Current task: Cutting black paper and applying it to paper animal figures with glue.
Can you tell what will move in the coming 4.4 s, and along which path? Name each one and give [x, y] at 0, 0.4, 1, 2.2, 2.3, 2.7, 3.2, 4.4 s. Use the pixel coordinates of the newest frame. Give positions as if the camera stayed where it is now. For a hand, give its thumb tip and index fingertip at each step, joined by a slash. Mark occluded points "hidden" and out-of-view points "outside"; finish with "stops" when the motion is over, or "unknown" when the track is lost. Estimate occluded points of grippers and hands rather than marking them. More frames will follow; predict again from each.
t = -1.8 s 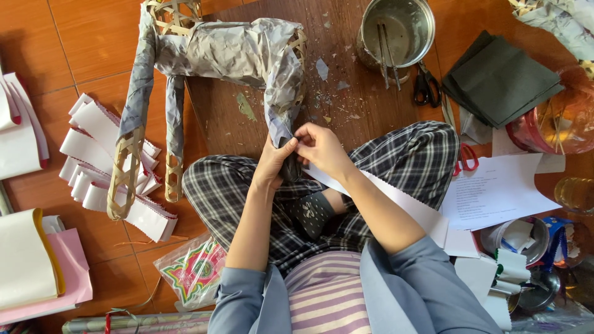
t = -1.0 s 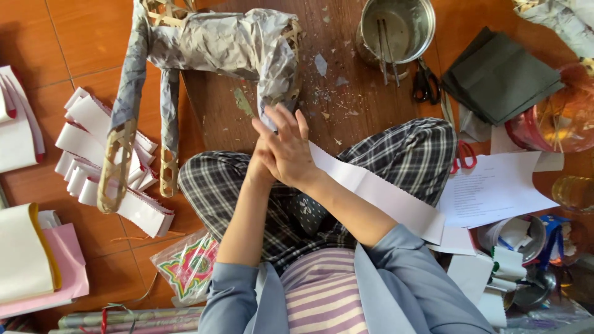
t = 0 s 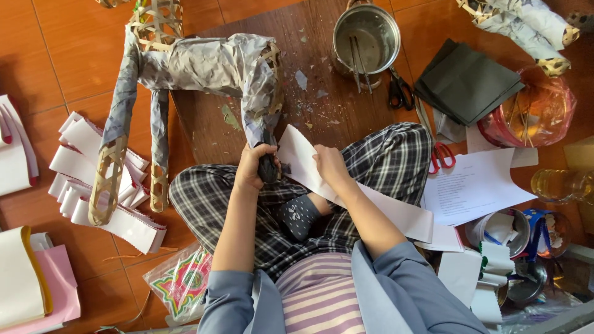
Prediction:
paper-covered bamboo horse figure: [204, 69] [200, 65] [206, 59] [194, 77] [195, 75] [197, 70] [202, 66] [202, 68]
red paper strip with white backing: [320, 176] [358, 99] [423, 89] [274, 142] [276, 140] [283, 135] [304, 129] [296, 108]
left hand: [273, 148]/[267, 140] [276, 151]/[271, 146] [277, 147]/[274, 144] [230, 153]/[245, 155] [228, 163]/[247, 159] [249, 161]/[252, 157] [248, 151]/[257, 153] [282, 156]/[264, 146]
right hand: [314, 156]/[316, 151] [351, 73]/[350, 69] [330, 56]/[333, 57] [268, 172]/[255, 166] [270, 172]/[257, 166] [297, 171]/[296, 186] [297, 151]/[298, 143] [272, 147]/[271, 146]

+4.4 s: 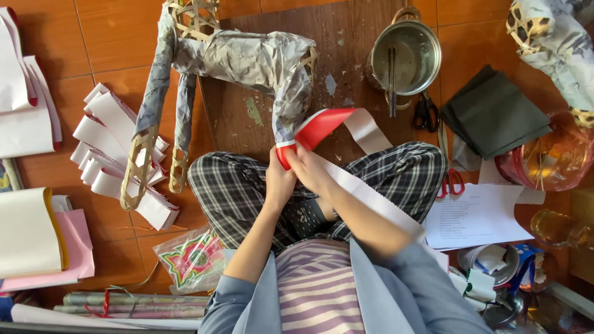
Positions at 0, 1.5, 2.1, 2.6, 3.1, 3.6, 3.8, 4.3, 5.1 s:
paper-covered bamboo horse figure: [232, 59] [233, 62] [230, 60] [225, 58] [227, 57] [220, 51] [227, 51] [222, 55] [229, 54]
red paper strip with white backing: [325, 122] [269, 151] [340, 126] [344, 125] [327, 125] [283, 93] [309, 101] [315, 119] [301, 127]
left hand: [299, 160]/[281, 145] [243, 150]/[246, 151] [315, 146]/[310, 129] [291, 145]/[278, 136] [295, 154]/[274, 132] [300, 110]/[306, 86] [316, 132]/[314, 99] [288, 131]/[278, 117] [294, 134]/[271, 108]
right hand: [290, 149]/[288, 147] [275, 136]/[268, 134] [297, 137]/[295, 131] [305, 144]/[301, 146] [271, 136]/[268, 132] [296, 133]/[292, 116] [320, 128]/[311, 116] [352, 116]/[352, 113] [292, 79]/[320, 70]

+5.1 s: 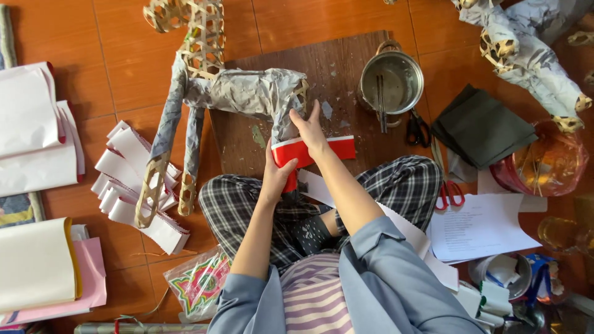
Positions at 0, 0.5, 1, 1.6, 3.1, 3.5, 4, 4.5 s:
red paper strip with white backing: [302, 152] [300, 154] [313, 152] [268, 140] [297, 146] [302, 150] [303, 149] [305, 145]
left hand: [296, 160]/[274, 137] [296, 166]/[266, 145] [296, 167]/[267, 143] [259, 112]/[233, 90] [299, 148]/[289, 143] [293, 149]/[275, 130] [297, 155]/[268, 131] [289, 150]/[271, 131]
right hand: [291, 110]/[317, 100] [290, 109]/[316, 98] [278, 138]/[283, 152] [284, 138]/[289, 131] [283, 177]/[293, 158] [321, 139]/[315, 137] [323, 148]/[324, 145] [280, 140]/[289, 136]

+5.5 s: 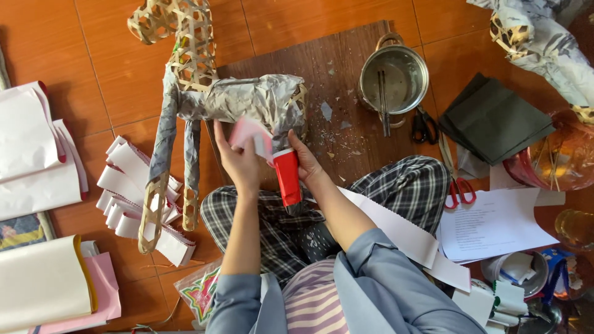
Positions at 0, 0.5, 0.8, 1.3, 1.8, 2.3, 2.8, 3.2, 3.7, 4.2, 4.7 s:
paper-covered bamboo horse figure: [226, 100] [222, 102] [224, 104] [219, 106] stops
red paper strip with white backing: [278, 162] [284, 168] [286, 176] [285, 174] [280, 164] [279, 167] [280, 167] [279, 166] [279, 167] [278, 165] [282, 159]
glue chopstick: [381, 104] [381, 104] [384, 87] [370, 113] [314, 154] [300, 149] [298, 151] [300, 144] [294, 158] [315, 159] [398, 102]
left hand: [261, 140]/[226, 122] [279, 133]/[269, 113] [282, 127]/[277, 117] [273, 125]/[270, 112] [247, 130]/[258, 117] [265, 149]/[257, 118] [266, 150]/[259, 124] [264, 149]/[258, 123] [265, 150]/[258, 121] [269, 150]/[261, 118] [254, 133]/[273, 120]
right hand: [291, 130]/[273, 136] [345, 124]/[346, 118] [387, 107]/[388, 105] [380, 134]/[376, 119] [336, 169]/[328, 154] [324, 165]/[313, 154] [325, 161]/[315, 151] [327, 161]/[318, 148] [314, 171]/[308, 161] [333, 161]/[321, 156] [331, 133]/[337, 127]

